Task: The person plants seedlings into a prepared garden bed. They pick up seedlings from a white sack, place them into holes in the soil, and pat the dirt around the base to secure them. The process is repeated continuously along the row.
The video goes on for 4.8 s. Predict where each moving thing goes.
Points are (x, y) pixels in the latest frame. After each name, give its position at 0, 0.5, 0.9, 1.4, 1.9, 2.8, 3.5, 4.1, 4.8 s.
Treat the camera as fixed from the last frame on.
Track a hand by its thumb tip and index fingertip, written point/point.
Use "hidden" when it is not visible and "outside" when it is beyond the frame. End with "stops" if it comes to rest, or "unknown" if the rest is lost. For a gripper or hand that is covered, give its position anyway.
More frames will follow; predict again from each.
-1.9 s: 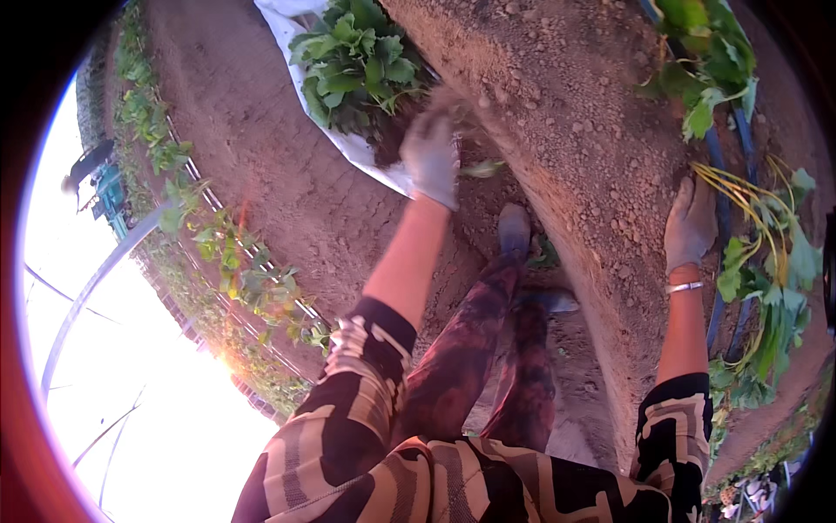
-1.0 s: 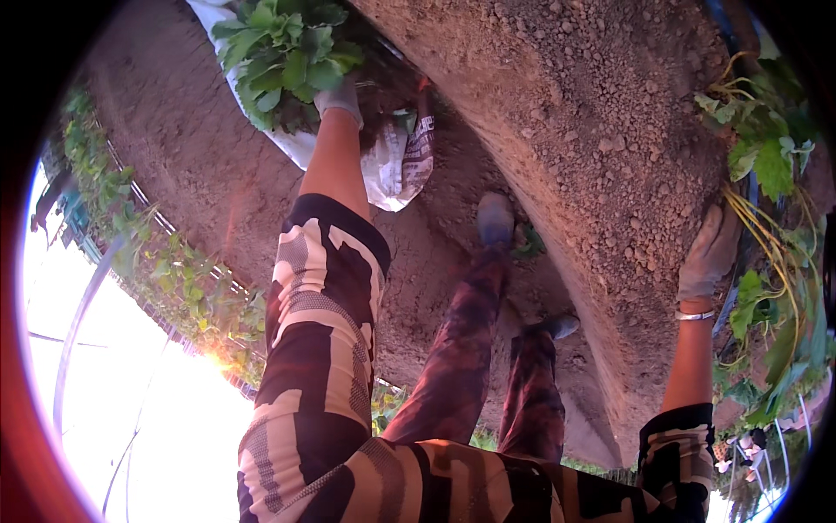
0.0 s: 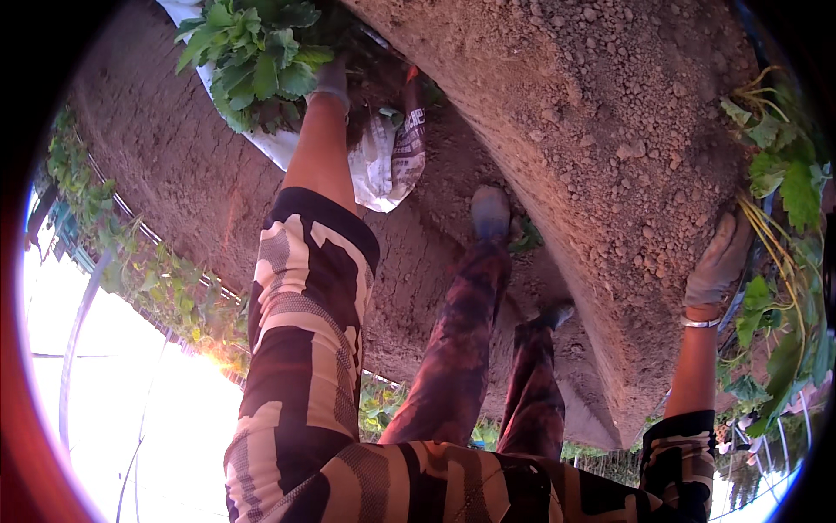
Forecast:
bunch of leafy seedlings: (268, 59) (227, 97) (172, 167) (122, 332) (638, 397) (678, 421) stops
small leafy seedling: hidden hidden hidden hidden hidden hidden (658, 436) (652, 481) (722, 422)
left hand: (355, 47)/(336, 53) (248, 116)/(256, 108) (168, 234)/(184, 210) (199, 391)/(203, 373) (364, 392)/(376, 372) (638, 401)/(641, 385) (629, 416)/(630, 400) (639, 364)/(648, 346) (715, 298)/(722, 266)
right hand: (729, 216)/(742, 198) (725, 212)/(740, 193) (724, 199)/(739, 184) (712, 241)/(744, 213) (602, 514)/(618, 509) (637, 431)/(635, 419) (622, 404)/(623, 399) (671, 341)/(683, 318) (695, 227)/(697, 210)

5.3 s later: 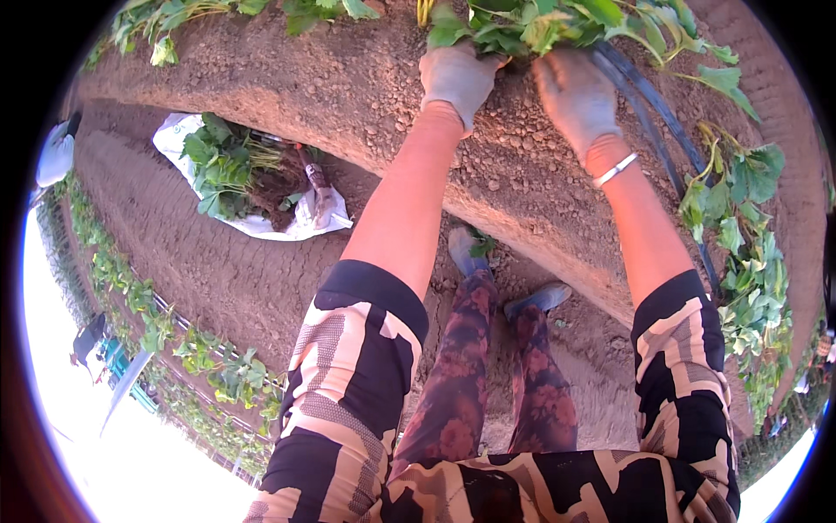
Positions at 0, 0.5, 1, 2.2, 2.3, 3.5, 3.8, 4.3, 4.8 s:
white sack of seedlings: (253, 179) (253, 179) (253, 179) (361, 240) (364, 236) (360, 229) stops
small leafy seedling: (503, 29) (543, 35) (541, 44) stops
thin long-stemmed seedling: hidden hidden hidden hidden hidden (752, 361) (740, 341) (709, 316) (700, 303)
left hand: (503, 60)/(475, 52) (507, 62)/(478, 41) (507, 80)/(499, 53) (447, 312)/(439, 311) (451, 313)/(441, 311) (715, 334)/(710, 320) (697, 324)/(693, 316) (663, 311)/(661, 307) (620, 342)/(609, 338)
right hand: (535, 62)/(546, 68) (526, 84)/(534, 67) (532, 81)/(546, 71) (639, 321)/(641, 306) (655, 331)/(658, 317) (722, 356)/(730, 344) (718, 348)/(726, 328) (671, 321)/(660, 310) (680, 302)/(672, 293)

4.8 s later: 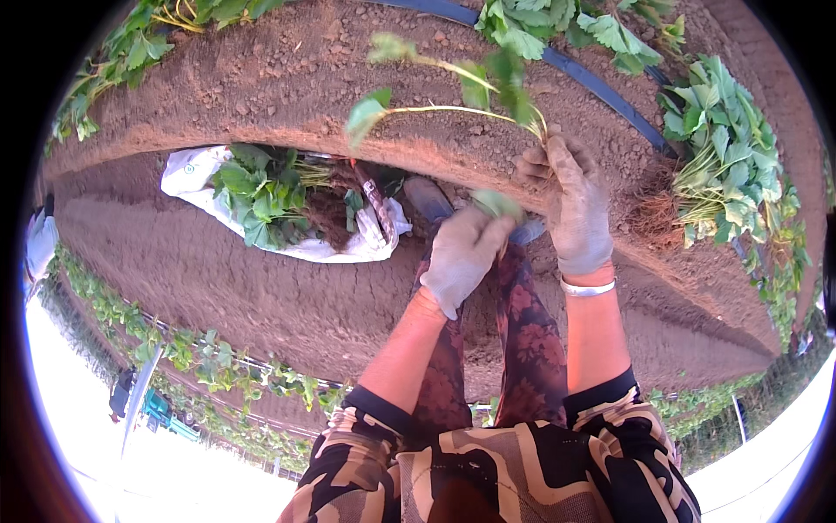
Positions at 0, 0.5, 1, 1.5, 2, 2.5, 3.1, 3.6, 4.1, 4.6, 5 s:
thin long-stemmed seedling: (490, 98) (459, 80) (236, 119) (203, 113) (213, 39) (278, 4) (281, 10) (291, 20) stops
tall broad-leaved seedling: hidden hidden hidden hidden hidden hidden hidden hidden (767, 226) (312, 187) (179, 106)
left hand: (504, 232)/(495, 232) (490, 131)/(497, 133) (314, 109)/(314, 100) (297, 85)/(299, 74) (293, 17)/(293, 9) (347, 14)/(335, 16) (335, 41)/(302, 32) (523, 109)/(509, 84) (648, 211)/(642, 191) (382, 133)/(375, 112) (353, 87)/(352, 72)
right hand: (556, 148)/(542, 141) (533, 153)/(502, 143) (420, 88)/(425, 72) (351, 38)/(359, 16) (328, 41)/(358, 29) (380, 7)/(396, 4) (357, 48)/(365, 27) (671, 196)/(672, 200) (655, 225)/(660, 211) (454, 117)/(460, 90) (429, 50)/(436, 34)

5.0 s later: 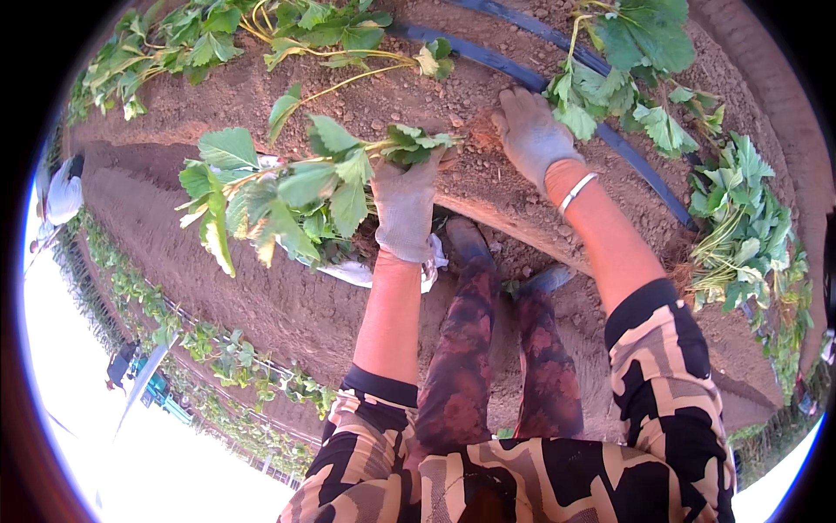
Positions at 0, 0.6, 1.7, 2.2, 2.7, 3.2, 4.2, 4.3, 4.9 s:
bunch of leafy seedlings: (734, 229) (734, 229) (734, 229) (734, 229) (735, 253) (732, 240) stops
tall broad-leaved seedling: (320, 170) (373, 131) (477, 125) (430, 75) (377, 75) stops
seedling with long yellowish stems: hidden hidden hidden hidden (755, 280) (773, 369) (578, 249) (553, 228) (592, 141)
left hand: (435, 146)/(434, 129) (472, 91)/(467, 78) (469, 109)/(480, 90) (487, 129)/(477, 108) (694, 245)/(680, 226) (675, 262)/(675, 250) (553, 169)/(553, 157) (554, 152)/(552, 141) (571, 141)/(552, 124)
right hand: (499, 113)/(507, 97) (492, 100)/(502, 96) (521, 123)/(521, 109) (536, 141)/(536, 119) (681, 273)/(681, 255) (677, 293)/(673, 260) (566, 151)/(565, 143) (560, 142)/(560, 135) (601, 182)/(613, 163)

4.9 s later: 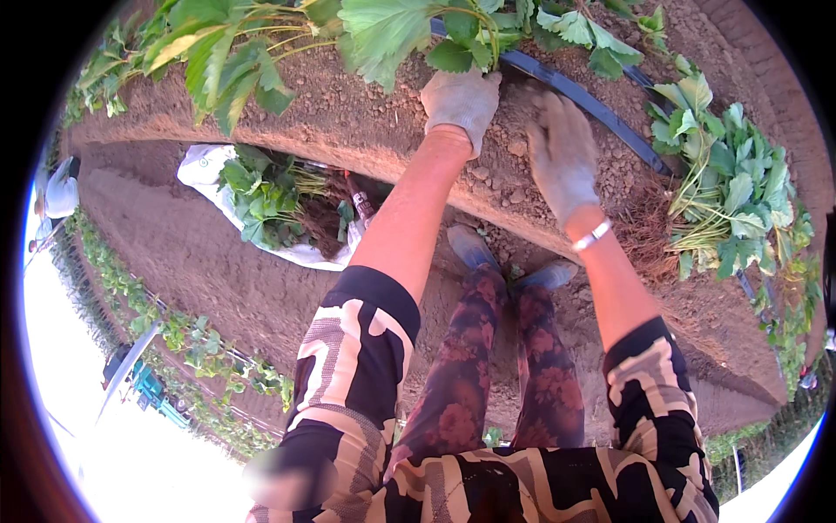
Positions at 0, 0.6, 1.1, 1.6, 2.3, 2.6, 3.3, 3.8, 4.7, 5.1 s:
white sack of seedlings: (281, 207) (281, 207) (290, 208) (350, 234) (368, 237) stops
bunch of leafy seedlings: (716, 190) (716, 190) (716, 190) (716, 190) (705, 201) (745, 284) (770, 298) stops
seedling with long yellowish stems: (431, 29) (396, 52) (350, 40) stops
seedling with pale serrated leaves: hidden hidden hidden hidden hidden hidden (747, 274) (700, 235) (604, 199) (611, 189)
left hand: (491, 83)/(472, 73) (489, 98)/(475, 79) (376, 238)/(348, 233) (432, 288)/(420, 289) (663, 210)/(649, 191) (713, 316)/(713, 305) (741, 304)/(735, 301) (700, 281)/(698, 268) (642, 244)/(634, 234) (623, 234)/(617, 227)
right hand: (527, 118)/(540, 97) (509, 96)/(516, 75) (506, 88)/(512, 58) (637, 264)/(641, 246) (680, 252)/(677, 227) (707, 326)/(715, 304) (732, 336)/(722, 314) (709, 304)/(701, 277) (682, 281)/(695, 253) (635, 269)/(621, 246)

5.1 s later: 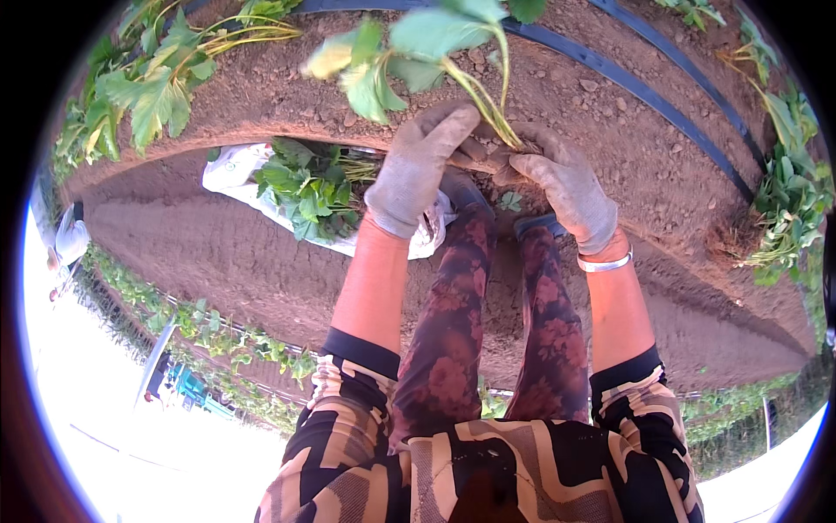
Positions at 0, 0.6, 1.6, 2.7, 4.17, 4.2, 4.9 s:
seedling with pale serrated leaves: (451, 72) (283, 108) (317, 33) (341, 10) outside stops
green long-stemmed seedling: hidden hidden hidden hidden (754, 243) (754, 246) (784, 246)
left hand: (474, 116)/(482, 114) (381, 122)/(383, 110) (378, 25)/(381, 19) (396, 41)/(371, 31) (665, 229)/(666, 210) (668, 234)/(668, 216) (705, 256)/(705, 225)
right hand: (518, 158)/(503, 136) (457, 102)/(448, 89) (399, 41)/(423, 34) (437, 24)/outside (740, 250)/(731, 247) (737, 247)/(729, 244) (736, 277)/(733, 259)

